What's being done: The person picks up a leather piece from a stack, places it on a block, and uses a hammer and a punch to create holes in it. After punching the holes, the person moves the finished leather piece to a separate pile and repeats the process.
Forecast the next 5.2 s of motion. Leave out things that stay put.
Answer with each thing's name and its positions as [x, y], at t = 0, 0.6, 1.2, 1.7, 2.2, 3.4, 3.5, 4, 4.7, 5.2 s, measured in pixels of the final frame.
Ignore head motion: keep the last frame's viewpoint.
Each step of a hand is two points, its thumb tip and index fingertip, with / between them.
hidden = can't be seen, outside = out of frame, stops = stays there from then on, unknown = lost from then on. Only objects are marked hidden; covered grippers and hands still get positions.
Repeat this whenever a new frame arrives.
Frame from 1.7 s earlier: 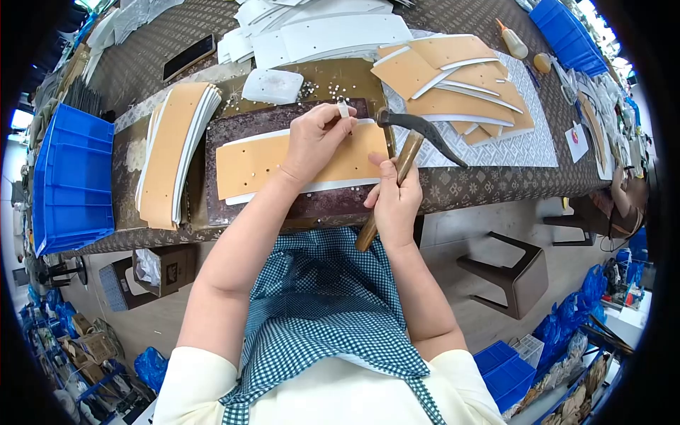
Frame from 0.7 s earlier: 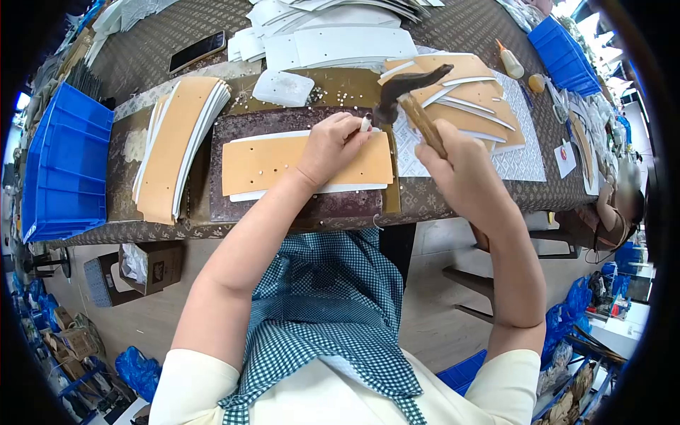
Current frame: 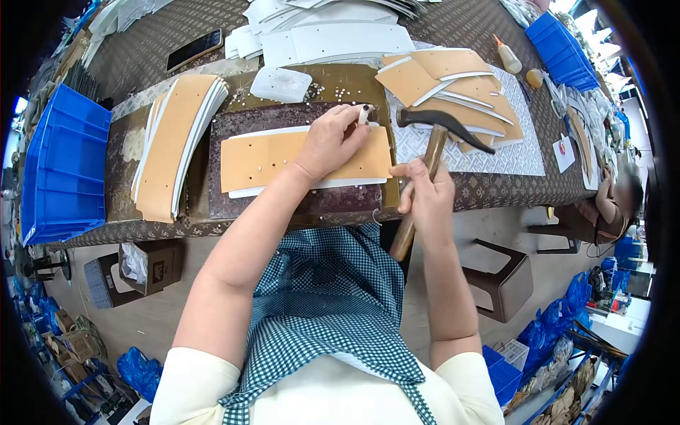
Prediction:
wooden-handled hammer: [429, 167] [406, 173] [406, 174] [606, 158] [626, 183] [403, 176] [403, 173] [401, 177] [401, 175] [396, 178]
white-wrapped hole punch: [363, 116] [356, 135] [361, 148] [370, 151] [369, 150] [203, 170] [205, 177] [187, 188] [289, 114] [198, 126]
tan leather piece with white backing: [306, 158] [306, 158] [306, 158] [306, 158] [306, 158] [305, 155] [302, 155] [287, 155] [450, 64] [450, 64]
left hand: [364, 126]/[368, 114] [360, 148]/[361, 138] [365, 162]/[366, 152] [366, 162]/[368, 156] [366, 162]/[367, 156] [212, 166]/[209, 154] [215, 172]/[206, 161] [207, 181]/[197, 161] [307, 108]/[306, 87] [179, 148]/[148, 137]
right hand: [417, 158]/[412, 164] [394, 168]/[389, 170] [395, 167]/[389, 173] [541, 151]/[520, 139] [562, 162]/[539, 137] [390, 170]/[389, 164] [388, 168]/[386, 163] [386, 172]/[384, 162] [385, 177]/[387, 162] [383, 177]/[382, 167]

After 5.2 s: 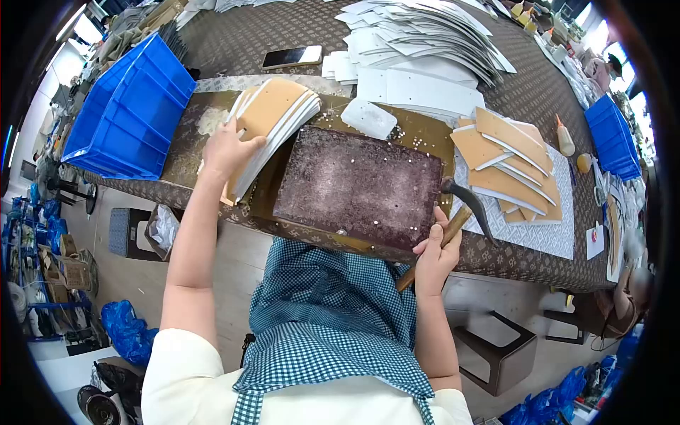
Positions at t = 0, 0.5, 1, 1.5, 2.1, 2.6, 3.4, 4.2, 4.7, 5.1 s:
wooden-handled hammer: [448, 229] [451, 230] [457, 230] [458, 234] [399, 200] [399, 199] [389, 130] [407, 193] stops
white-wrapped hole punch: [292, 129] [230, 121] [294, 113] [378, 160] [311, 154] [320, 150] [330, 150] [328, 147] [311, 177] [314, 182]
tan leather piece with white backing: [255, 130] [252, 131] [333, 140] [374, 190] stops
left hand: [264, 142]/[235, 121] [245, 132]/[221, 104] [307, 123]/[304, 112] [382, 164]/[387, 152] [319, 158]/[316, 142] [329, 155]/[328, 146] [335, 158]/[333, 154] [334, 158]/[332, 155] [318, 184]/[318, 178] [322, 190]/[322, 184]
right hand: [438, 226]/[439, 218] [438, 225]/[438, 216] [448, 225]/[444, 225] [442, 231]/[440, 229] [383, 199]/[382, 199] [383, 199]/[382, 201] [369, 143]/[388, 151] [395, 189]/[394, 194] stops

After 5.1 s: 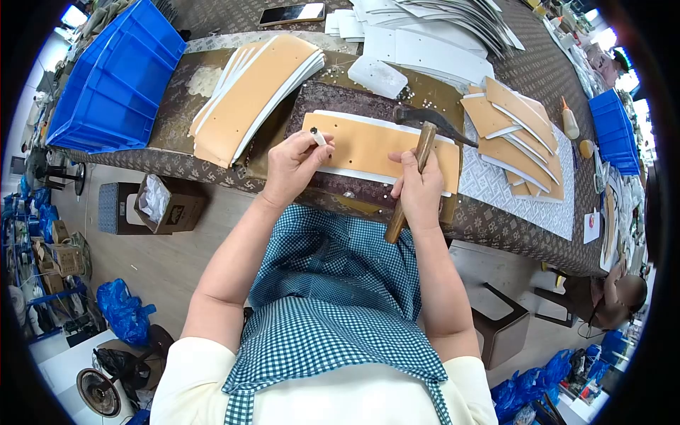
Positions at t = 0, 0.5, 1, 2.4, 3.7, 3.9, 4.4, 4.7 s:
wooden-handled hammer: [421, 156] [527, 66] [561, 36] [469, 189] [608, 137] [541, 140] [466, 205] [459, 208]
white-wrapped hole punch: [320, 139] [327, 141] [330, 140] [440, 126] [449, 132] [448, 133] [440, 131] [433, 125]
left hand: [328, 148]/[329, 142] [333, 151]/[331, 145] [333, 150]/[329, 147] [443, 137]/[444, 130] [446, 142]/[447, 136] [444, 140]/[446, 135] [441, 140]/[441, 138] [437, 136]/[424, 134]
right hand: [409, 150]/[406, 156] [470, 73]/[439, 62] [477, 42]/[449, 52] [464, 181]/[456, 179] [594, 122]/[579, 117] [525, 137]/[528, 138] [463, 195]/[456, 192] [453, 200]/[448, 192]

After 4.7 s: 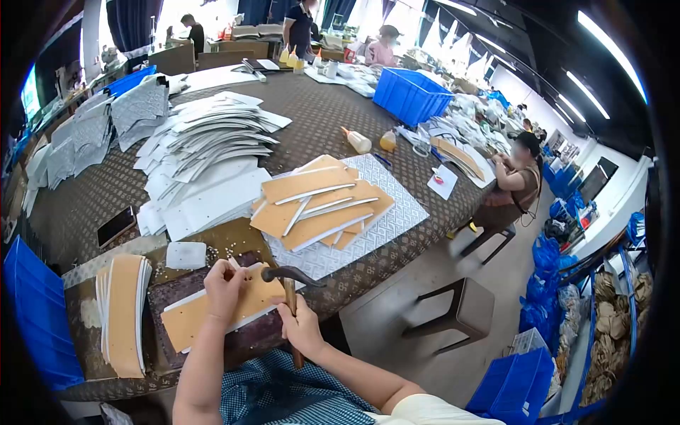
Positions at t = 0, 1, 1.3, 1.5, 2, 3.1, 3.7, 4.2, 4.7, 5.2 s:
wooden-handled hammer: [292, 305] [294, 302] [295, 302] [294, 302] [339, 234] [289, 297] stops
white-wrapped hole punch: [235, 266] [248, 281] [252, 284] [253, 285] [261, 289] [257, 290] [172, 314] [156, 341] [135, 341] [200, 233]
tan leather piece with white backing: [225, 306] [225, 306] [225, 306] [225, 306] [225, 306] [225, 306] [229, 303] [216, 311] [202, 310] [290, 183]
left hand: [243, 271]/[235, 277] [255, 290]/[255, 283] [258, 293]/[258, 287] [260, 294]/[259, 287] [262, 297]/[260, 293] [261, 299]/[259, 294] [181, 314]/[184, 314] [165, 339]/[157, 338] [141, 335]/[144, 335] [209, 230]/[204, 215]
right hand: [281, 305]/[276, 301] [284, 301]/[281, 300] [283, 302]/[280, 300] [283, 302]/[280, 301] [311, 260]/[306, 250] [278, 293]/[279, 298] [278, 296]/[278, 292] [270, 299]/[270, 294] [277, 297]/[274, 289] [276, 297]/[273, 290]

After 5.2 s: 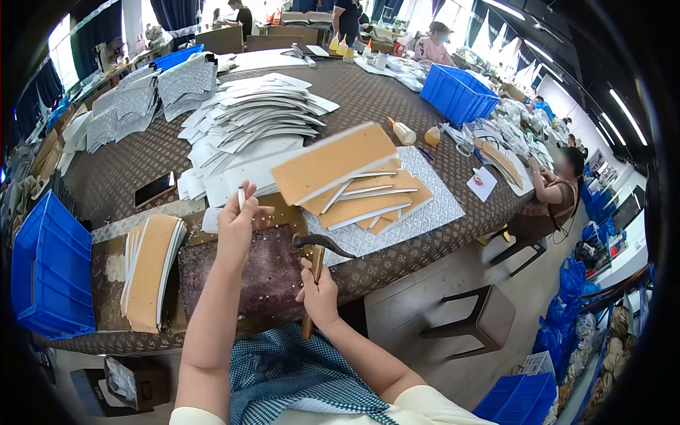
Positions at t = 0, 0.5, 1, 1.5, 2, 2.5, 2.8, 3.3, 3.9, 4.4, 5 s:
wooden-handled hammer: [316, 274] [313, 274] [312, 276] [313, 276] [334, 279] [311, 279] [266, 271] [268, 268] [266, 266] [263, 267] [215, 241]
white-wrapped hole punch: [241, 198] [197, 223] [160, 247] [132, 267] [213, 270] [240, 282] [227, 278] [189, 276] [192, 261] [196, 257] [199, 257]
tan leather piece with white backing: [334, 164] [354, 180] stops
tan leather piece with white backing: [150, 273] [150, 266] [147, 266] [138, 257] [228, 255] [252, 272] stops
left hand: [250, 196]/[247, 182] [163, 269]/[139, 247] [159, 276]/[135, 253] [142, 267]/[115, 241] [225, 284]/[213, 237] [248, 298]/[250, 264] [238, 282]/[234, 257] [196, 281]/[197, 281] [197, 261]/[196, 257] [202, 261]/[201, 256] [204, 261]/[201, 258]
right hand: [305, 270]/[304, 263] [302, 271]/[302, 263] [301, 271]/[302, 264] [302, 271]/[302, 265] [326, 276]/[322, 277] [300, 279]/[297, 276] [253, 269]/[256, 273] [256, 269]/[258, 269] [257, 268]/[257, 270] [252, 271]/[255, 274] [210, 249]/[223, 243]

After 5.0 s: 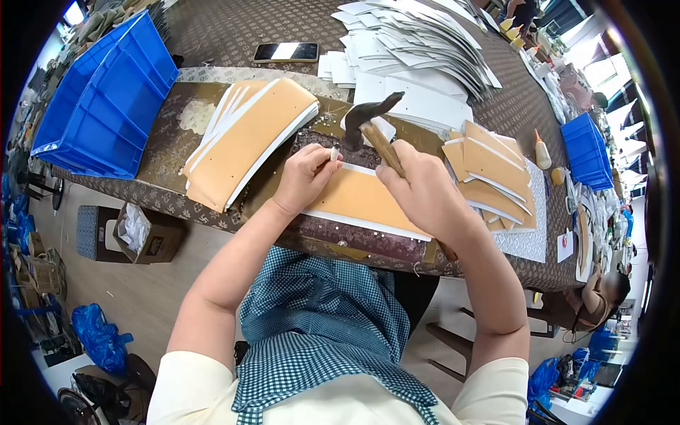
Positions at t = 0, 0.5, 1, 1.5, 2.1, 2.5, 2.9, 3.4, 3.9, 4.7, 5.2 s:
wooden-handled hammer: [391, 157] [387, 173] [410, 212] [410, 211] [410, 211] [411, 211] [412, 211] [414, 205] [414, 206] [395, 198] [417, 220]
white-wrapped hole punch: [334, 154] [328, 154] [327, 156] [327, 156] [325, 156] [325, 155] [320, 152] [307, 182] [316, 184] [325, 188] [322, 189]
left hand: [338, 162]/[336, 157] [335, 162]/[332, 163] [333, 161]/[335, 150] [334, 160]/[336, 154] [332, 159]/[334, 155] [331, 160]/[335, 153] [329, 158]/[320, 164] [316, 188]/[316, 180] [324, 193]/[324, 184] [330, 198]/[327, 192] [328, 197]/[325, 195]
right hand: [383, 164]/[397, 164] [385, 178]/[395, 178] [404, 203]/[399, 203] [404, 202]/[399, 205] [405, 203]/[401, 207] [405, 204]/[402, 208] [402, 203]/[399, 207] [405, 201]/[401, 203] [405, 200]/[401, 201] [383, 216]/[395, 209] [403, 224]/[406, 226]

